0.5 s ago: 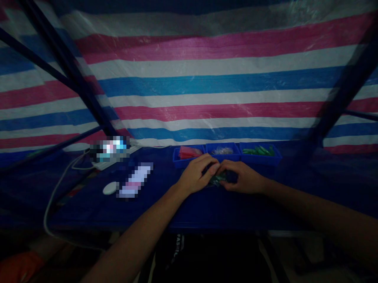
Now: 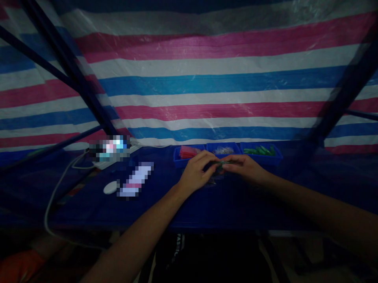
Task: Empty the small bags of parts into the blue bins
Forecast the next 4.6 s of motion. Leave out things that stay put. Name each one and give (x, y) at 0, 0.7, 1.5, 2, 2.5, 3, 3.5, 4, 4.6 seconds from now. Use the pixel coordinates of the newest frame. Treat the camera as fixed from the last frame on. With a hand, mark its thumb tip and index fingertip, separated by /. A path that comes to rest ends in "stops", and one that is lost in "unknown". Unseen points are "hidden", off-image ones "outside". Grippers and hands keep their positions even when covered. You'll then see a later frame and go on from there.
small clear bag of green parts: (219, 169) (220, 161) (222, 165) (219, 161) (220, 163) (221, 160) (221, 163) (223, 162) (219, 158)
left hand: (218, 166)/(221, 163) (220, 166)/(219, 151) (221, 170)/(225, 165) (219, 164)/(219, 152) (218, 161)/(221, 158) (219, 164)/(221, 160) (221, 166)/(218, 170) (219, 161)/(223, 159) (219, 164)/(219, 159)
right hand: (224, 167)/(220, 166) (224, 167)/(225, 158) (226, 158)/(222, 160) (224, 166)/(223, 162) (226, 159)/(224, 153) (226, 163)/(224, 158) (224, 167)/(224, 163) (225, 166)/(225, 162) (227, 162)/(221, 159)

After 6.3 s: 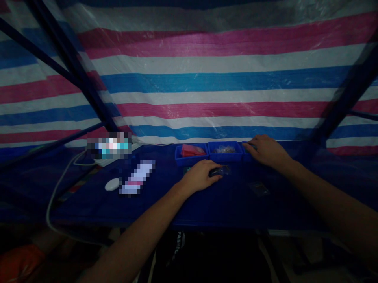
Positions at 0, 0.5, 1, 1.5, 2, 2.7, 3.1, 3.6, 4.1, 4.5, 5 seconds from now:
small clear bag of green parts: (248, 153) (262, 150) stops
small clear bag of metal parts: (220, 171) (221, 162) (221, 163) stops
left hand: (222, 178)/(224, 168) (219, 165)/(222, 159) (221, 166)/(222, 158) (222, 168)/(223, 156) (221, 169)/(221, 157) (223, 168)/(222, 157) (222, 167)/(223, 154) (222, 166)/(223, 153) (225, 168)/(227, 154) (220, 164)/(221, 151) (222, 167)/(221, 151)
right hand: (244, 146)/(245, 147) (227, 165)/(223, 157) (226, 165)/(224, 162) (225, 168)/(224, 163) (225, 171)/(222, 163) (225, 170)/(222, 161) (226, 169)/(220, 157) (226, 166)/(222, 159) (226, 166)/(226, 159) (226, 164)/(225, 157) (226, 166)/(223, 163)

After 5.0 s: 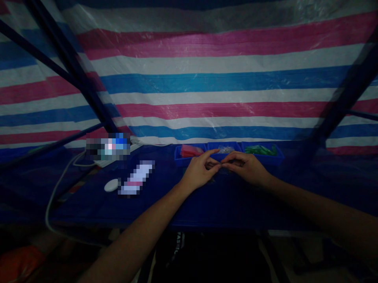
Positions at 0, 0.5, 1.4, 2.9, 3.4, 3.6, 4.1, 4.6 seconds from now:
small clear bag of metal parts: (222, 166) (234, 149) hidden hidden hidden hidden hidden hidden
small clear bag of metal parts: hidden (221, 171) (218, 167) (222, 165) stops
left hand: (221, 168)/(221, 151) (224, 177)/(225, 166) (215, 163)/(220, 161) (222, 171)/(225, 159) (220, 169)/(224, 155) (220, 169)/(224, 155) (220, 166)/(224, 157) (221, 163)/(223, 165)
right hand: (225, 167)/(222, 163) (234, 149)/(235, 145) (229, 175)/(221, 170) (226, 169)/(223, 162) (225, 170)/(223, 163) (226, 168)/(223, 161) stops

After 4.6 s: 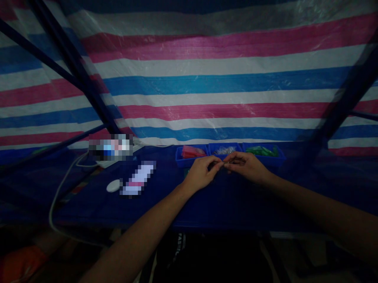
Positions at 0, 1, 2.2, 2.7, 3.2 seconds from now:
left hand: (223, 164)/(225, 166) (227, 168)/(229, 157) (221, 166)/(224, 163) (217, 161)/(218, 160) (221, 168)/(220, 148)
right hand: (226, 167)/(225, 163) (227, 165)/(226, 149) (227, 165)/(224, 163) (224, 172)/(221, 169) (225, 169)/(223, 162)

